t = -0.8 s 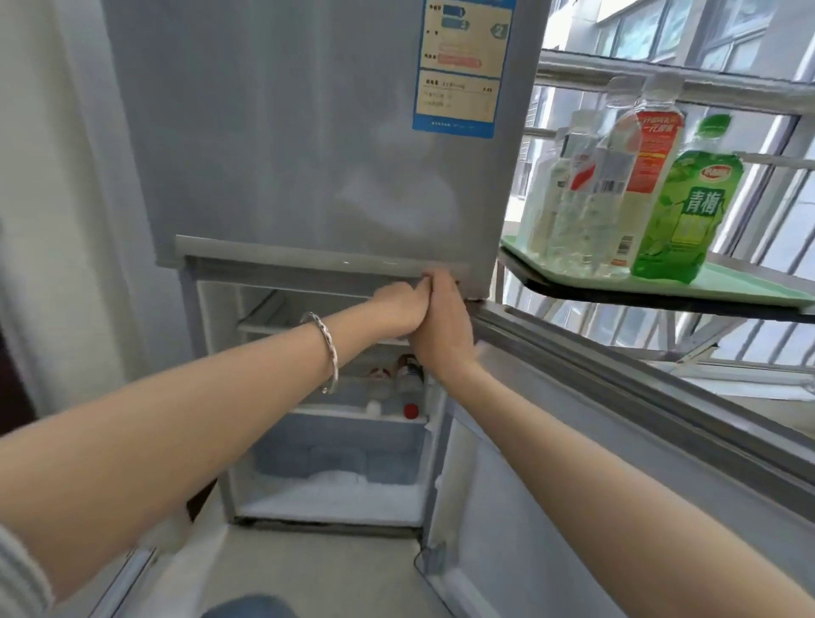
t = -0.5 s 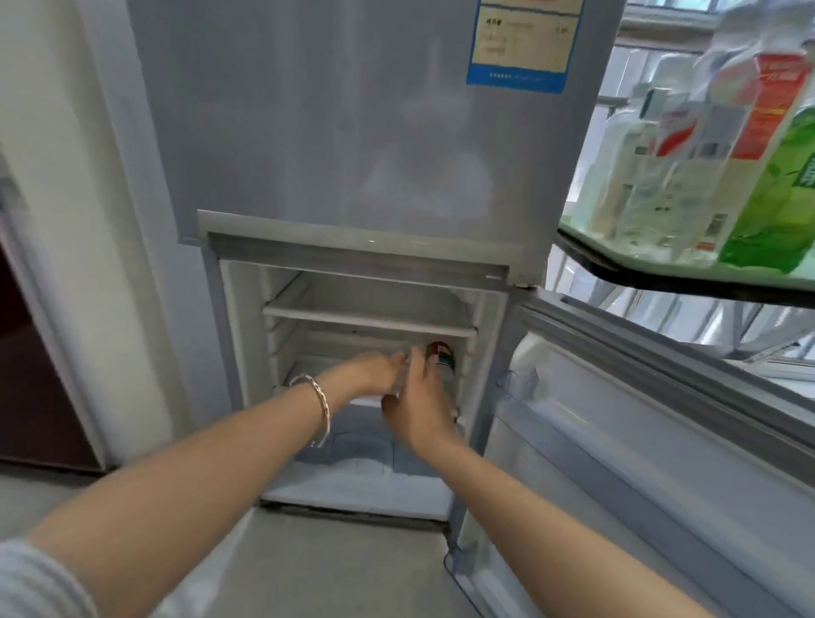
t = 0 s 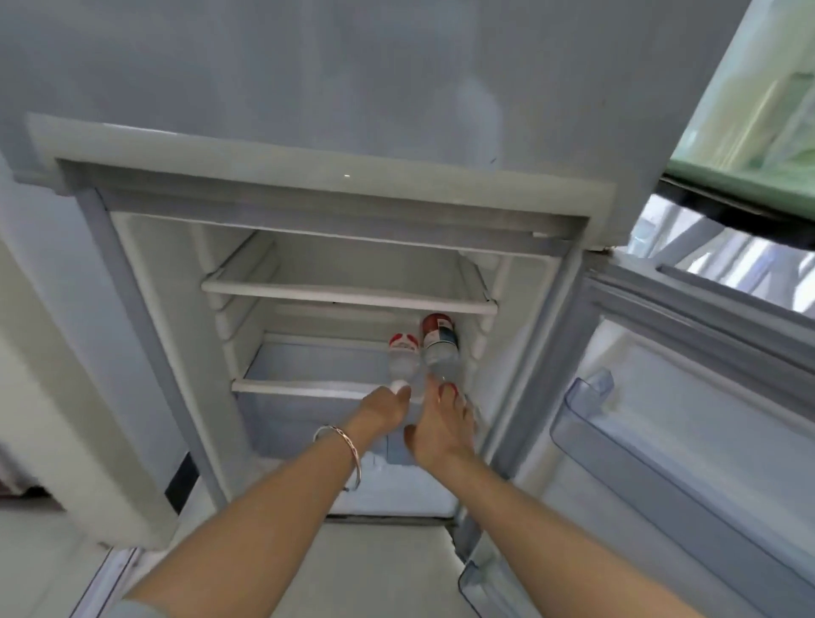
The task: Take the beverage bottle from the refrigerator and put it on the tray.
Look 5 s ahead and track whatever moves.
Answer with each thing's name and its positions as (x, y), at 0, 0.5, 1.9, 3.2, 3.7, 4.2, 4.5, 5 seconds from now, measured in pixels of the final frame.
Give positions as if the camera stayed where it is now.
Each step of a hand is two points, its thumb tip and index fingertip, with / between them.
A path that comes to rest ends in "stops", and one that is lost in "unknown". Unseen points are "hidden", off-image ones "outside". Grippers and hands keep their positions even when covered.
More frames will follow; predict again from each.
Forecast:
clear bottle with white cap and red-white label: (404, 359) (392, 355) outside outside stops
red-capped water bottle: (441, 350) (441, 350) (441, 350) (441, 350) (441, 350) (441, 350) (441, 352) (400, 357)
left hand: (405, 386)/(387, 402) (396, 370)/(384, 388) unknown
right hand: (412, 429)/(434, 371) (404, 419)/(425, 366) outside outside (425, 426)/(456, 363) (423, 432)/(449, 384) (434, 430)/(454, 381) (409, 428)/(433, 366)

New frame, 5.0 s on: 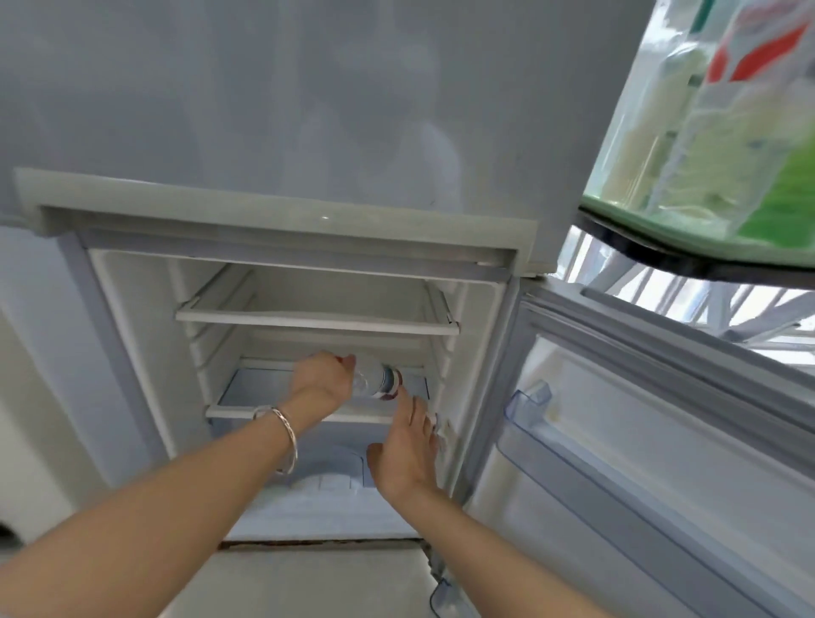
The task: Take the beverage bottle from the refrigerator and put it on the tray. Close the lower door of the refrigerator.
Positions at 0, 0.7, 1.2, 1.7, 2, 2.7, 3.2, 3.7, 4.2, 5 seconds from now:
red-capped water bottle: (369, 378) (431, 320) outside outside outside outside stops
gray lower refrigerator door: (649, 471) (649, 471) (649, 471) (649, 471) (649, 471) (664, 505) (649, 529) (524, 553) (319, 474) (340, 421)
left hand: (348, 354)/(337, 382) (572, 111)/(488, 164) outside outside outside (734, 350)/(704, 377) (712, 370)/(692, 393) (626, 421)/(599, 378) (320, 359)/(366, 355) (226, 387)/(251, 280)
right hand: (376, 447)/(399, 386) (396, 400)/(452, 332) outside outside outside (805, 383)/(795, 413) (802, 420)/outside (639, 456)/(635, 503) (342, 372)/(370, 346) (305, 385)/(345, 261)

